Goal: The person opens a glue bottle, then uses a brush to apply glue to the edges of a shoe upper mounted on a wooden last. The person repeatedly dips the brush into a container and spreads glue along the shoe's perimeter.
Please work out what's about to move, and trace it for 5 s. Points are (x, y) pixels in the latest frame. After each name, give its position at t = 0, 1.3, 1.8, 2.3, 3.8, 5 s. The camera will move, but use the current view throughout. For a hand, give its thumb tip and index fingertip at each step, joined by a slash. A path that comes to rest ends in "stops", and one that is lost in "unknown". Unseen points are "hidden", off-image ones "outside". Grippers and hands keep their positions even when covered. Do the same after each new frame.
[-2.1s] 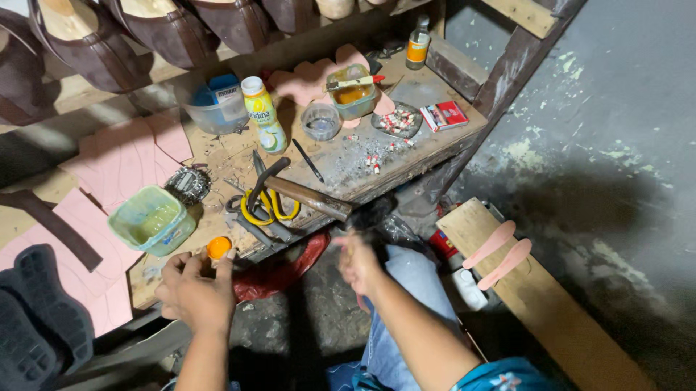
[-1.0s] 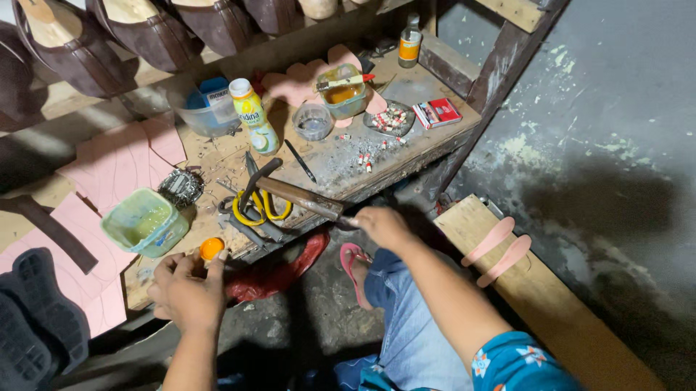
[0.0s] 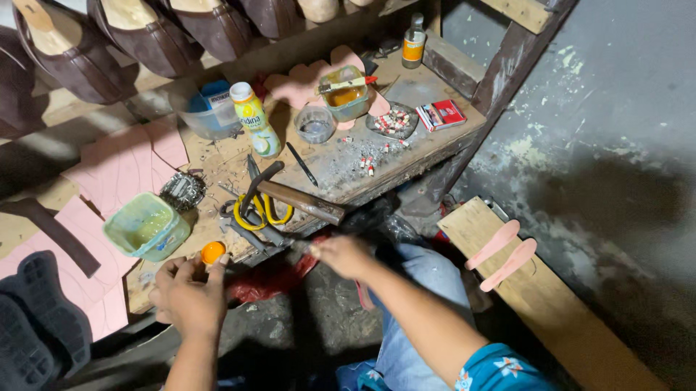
small glue brush with orange-tipped wooden handle: (309, 250) (367, 214) (374, 224) (372, 219) (356, 226) (324, 288)
right hand: (313, 254)/(316, 251) (362, 230)/(366, 212) (371, 224)/(378, 214) (364, 223)/(374, 214) (357, 235)/(363, 206) (305, 281)/(306, 257)

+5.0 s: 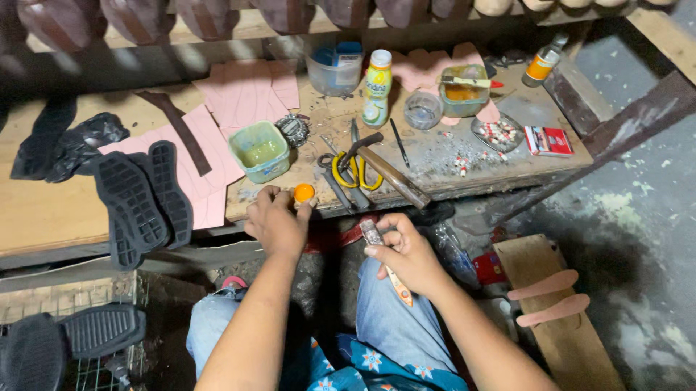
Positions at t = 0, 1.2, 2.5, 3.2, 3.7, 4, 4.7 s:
small glue brush with orange-tipped wooden handle: (387, 264) (322, 162) (324, 184) (387, 213) (433, 256) (426, 226) (424, 224)
left hand: (309, 208)/(293, 199) (313, 207)/(298, 192) (313, 206)/(298, 194) (309, 208)/(294, 199) (303, 212)/(284, 204) stops
right hand: (373, 252)/(379, 231) (311, 177)/(320, 173) (320, 193)/(314, 186) (371, 216)/(372, 200) (437, 240)/(442, 229) (427, 229)/(430, 218) (422, 226)/(424, 217)

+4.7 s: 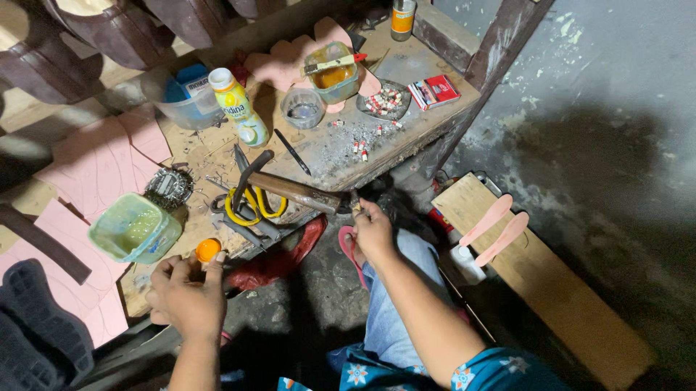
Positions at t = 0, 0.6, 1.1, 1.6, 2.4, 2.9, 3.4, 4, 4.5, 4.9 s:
small glue brush with orange-tipped wooden handle: (357, 210) (348, 214) (377, 193) (351, 208) (376, 188) (384, 200) (289, 280) (338, 227) (311, 266) (371, 221)
right hand: (355, 213)/(354, 202) (351, 215)/(348, 205) (377, 196)/(374, 190) (348, 218)/(343, 207) (375, 184)/(371, 187) (384, 198)/(383, 192) (295, 266)/(286, 256) (342, 219)/(336, 214) (317, 253)/(313, 247) (376, 215)/(368, 204)

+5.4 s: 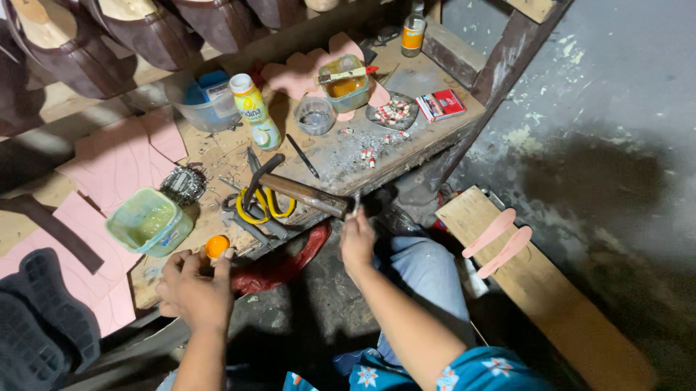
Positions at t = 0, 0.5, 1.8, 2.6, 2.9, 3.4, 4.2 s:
small glue brush with orange-tipped wooden handle: (355, 212) (299, 275) (366, 227) (322, 267) (377, 224) (375, 220) (353, 214)
right hand: (349, 216)/(351, 208) (314, 261)/(311, 262) (364, 228)/(360, 229) (333, 251)/(330, 248) (380, 217)/(375, 219) (367, 222)/(370, 219) (350, 223)/(359, 202)

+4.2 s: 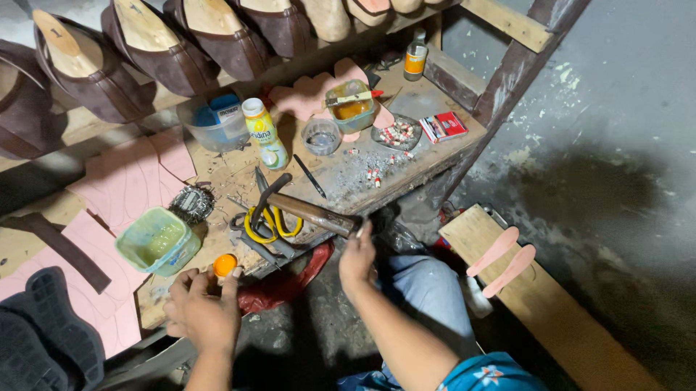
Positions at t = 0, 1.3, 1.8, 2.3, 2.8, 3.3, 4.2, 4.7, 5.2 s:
small glue brush with orange-tipped wooden handle: (357, 232) (341, 269) (335, 277) (344, 298) (320, 318) (256, 361) (374, 239) (365, 236) (310, 279)
left hand: (234, 279)/(215, 277) (232, 278)/(213, 279) (234, 278)/(214, 272) (239, 272)/(214, 266) (269, 315)/(277, 304) (253, 378)/(255, 352) (238, 382)/(235, 364) (170, 385)/(176, 382) (181, 371)/(191, 367)
right hand: (354, 241)/(363, 221) (345, 261)/(345, 268) (341, 265)/(340, 270) (344, 311)/(337, 301) (323, 309)/(310, 317) (281, 361)/(267, 341) (363, 240)/(365, 228) (355, 247)/(357, 231) (319, 280)/(312, 264)

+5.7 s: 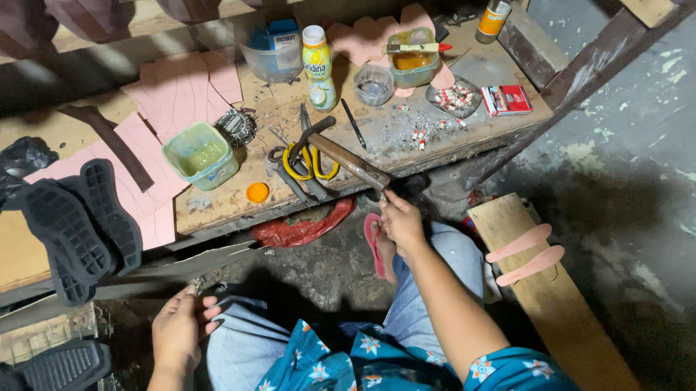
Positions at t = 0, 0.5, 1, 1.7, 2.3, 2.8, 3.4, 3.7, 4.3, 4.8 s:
small glue brush with orange-tipped wooden handle: (384, 203) (356, 217) (350, 223) (351, 241) (325, 247) (241, 301) (237, 290) (258, 300) (267, 316) (279, 328)
left hand: (191, 292)/(200, 289) (179, 300)/(189, 297) (185, 296)/(194, 292) (188, 295)/(195, 290) (238, 296)/(236, 283) (246, 318)/(233, 288) (247, 315)/(243, 289) (259, 306)/(256, 285) (267, 309)/(277, 293) (278, 310)/(288, 297)
right hand: (383, 206)/(384, 192) (350, 212)/(363, 193) (349, 205)/(362, 188) (340, 233)/(368, 186) (324, 264)/(321, 241) (288, 292)/(273, 277) (295, 288)/(291, 297) (321, 243)/(319, 253) (283, 287)/(275, 273) (296, 279)/(293, 280)

